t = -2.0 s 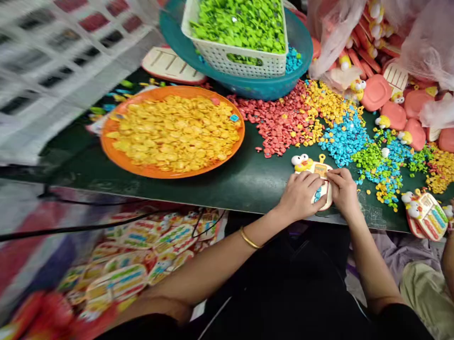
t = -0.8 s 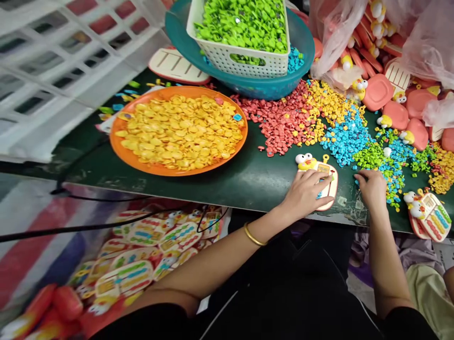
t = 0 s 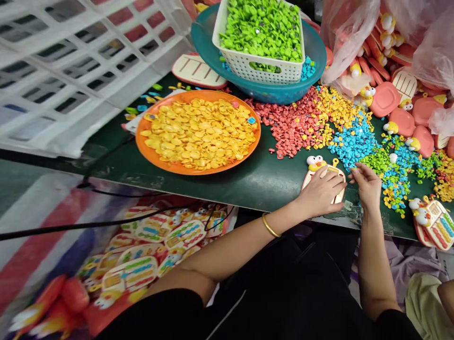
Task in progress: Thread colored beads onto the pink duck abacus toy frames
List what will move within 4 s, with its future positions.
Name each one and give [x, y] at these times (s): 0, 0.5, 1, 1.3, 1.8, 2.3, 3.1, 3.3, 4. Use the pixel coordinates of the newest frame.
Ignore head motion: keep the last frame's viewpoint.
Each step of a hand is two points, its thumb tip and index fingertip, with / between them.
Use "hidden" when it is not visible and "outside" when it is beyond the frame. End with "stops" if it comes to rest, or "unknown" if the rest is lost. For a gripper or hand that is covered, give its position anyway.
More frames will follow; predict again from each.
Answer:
pink duck abacus toy with colored beads: [326, 183] [325, 183] [324, 182] [324, 182] [325, 192] [327, 197] [321, 214] [320, 222] [328, 230]
left hand: [345, 204]/[347, 187] [344, 205]/[347, 179] [344, 204]/[344, 164] [347, 205]/[344, 179] [319, 175]/[311, 150] [322, 185]/[311, 157] [314, 201]/[305, 169] [316, 206]/[300, 167] [326, 217]/[305, 172]
right hand: [353, 170]/[352, 166] [355, 171]/[351, 170] [339, 173]/[334, 171] [373, 187]/[369, 185] [369, 189]/[368, 189] [346, 186]/[345, 186] [345, 203]/[344, 197] [350, 211]/[342, 204] [356, 213]/[356, 210]

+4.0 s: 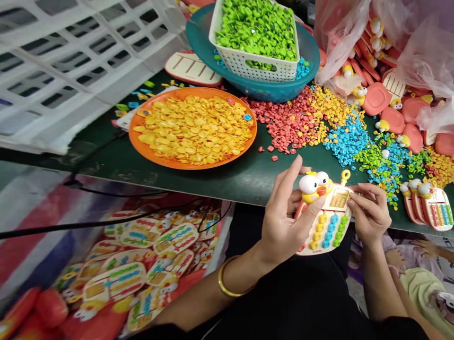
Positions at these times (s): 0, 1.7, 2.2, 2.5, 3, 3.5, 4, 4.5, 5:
pink duck abacus toy with colored beads: [323, 216] [437, 223] hidden hidden hidden hidden hidden hidden hidden
pink duck abacus toy frame: [391, 121] [391, 121] [391, 121] [389, 120] [325, 204] [313, 200] [316, 195] [315, 197] [316, 193]
right hand: [350, 202]/[350, 198] [451, 220]/outside [388, 135]/[394, 121] [379, 125]/[384, 120] [346, 185]/[338, 181] [307, 153]/[302, 157] [329, 187]/[323, 190] [284, 159]/[281, 165] [333, 183]/[325, 181]

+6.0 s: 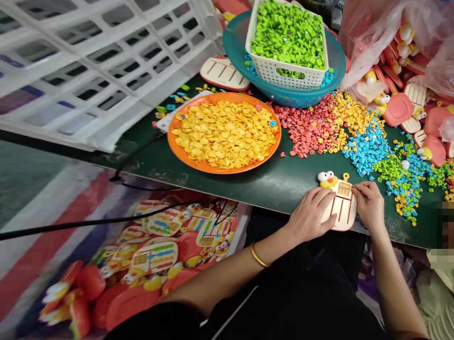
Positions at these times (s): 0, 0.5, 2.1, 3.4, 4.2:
left hand: [336, 215]/[340, 193] [334, 212]/[331, 207] [332, 209]/[342, 195] [333, 206]/[332, 196] [338, 209]/[344, 198]
right hand: [360, 190]/[354, 190] [332, 174]/[324, 171] unknown

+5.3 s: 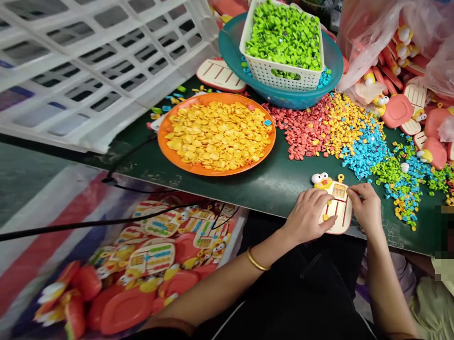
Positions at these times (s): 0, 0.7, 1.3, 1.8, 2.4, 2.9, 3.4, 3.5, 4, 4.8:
left hand: [336, 217]/[333, 203] [336, 219]/[339, 203] [338, 219]/[333, 205] [338, 217]/[335, 201] [338, 217]/[343, 201] [343, 223]/[339, 207] [344, 220]/[347, 205] [343, 220]/[343, 209] [343, 221]/[340, 209] [342, 224]/[342, 203]
right hand: [351, 189]/[346, 190] [331, 163]/[326, 164] [345, 188]/[337, 187] [351, 183]/[348, 185] [353, 186]/[345, 185] [347, 198]/[338, 195] [362, 201]/[359, 202] [354, 192]/[351, 193] [350, 196]/[344, 195] [349, 193]/[341, 188]

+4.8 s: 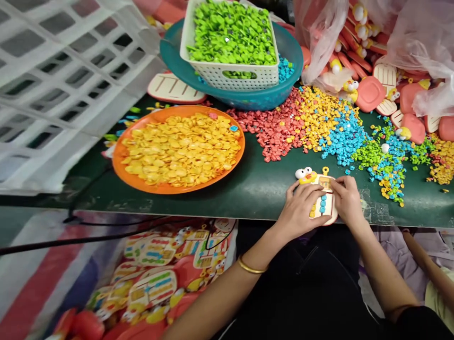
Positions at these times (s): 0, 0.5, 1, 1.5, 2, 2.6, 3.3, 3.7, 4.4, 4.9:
left hand: [330, 215]/[327, 195] [333, 211]/[346, 194] [333, 209]/[339, 190] [332, 206]/[331, 195] [331, 208]/[333, 196] [329, 212]/[327, 198] [331, 217]/[326, 186] [331, 217]/[330, 192] [331, 221]/[326, 196] [331, 218]/[331, 179]
right hand: [332, 184]/[324, 181] [361, 169]/[356, 168] [348, 174]/[344, 176] [332, 178]/[329, 181] [358, 165]/[357, 164] [327, 182]/[320, 178] [330, 182]/[324, 181] [364, 175]/[360, 174] [331, 178]/[323, 175] [331, 188]/[320, 186]

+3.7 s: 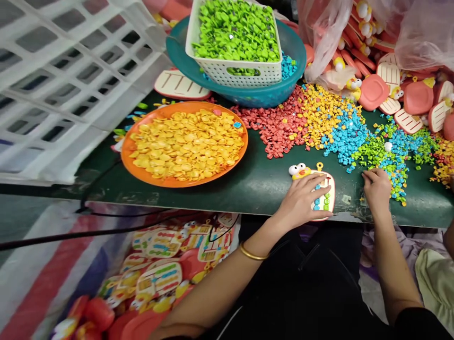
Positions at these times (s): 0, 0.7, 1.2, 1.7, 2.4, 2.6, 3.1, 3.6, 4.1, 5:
handful of small yellow plastic pieces: hidden hidden hidden hidden hidden [207, 131] [206, 123] [292, 117] [391, 183] [381, 181]
left hand: [331, 215]/[330, 190] [331, 218]/[327, 193] [331, 215]/[331, 177] [331, 210]/[331, 189] [235, 137]/[223, 125] [242, 138]/[227, 129] [213, 120]/[209, 122] [306, 121]/[304, 122] [394, 185]/[391, 183] [382, 198]/[378, 203]
right hand: [365, 173]/[361, 173] [331, 176]/[324, 173] [332, 185]/[321, 184] [384, 188]/[384, 183] [392, 185]/[413, 181] [391, 187]/[411, 181] [393, 188]/[409, 180] [413, 192]/[413, 185] [391, 192]/[388, 190] [375, 203]/[372, 199]

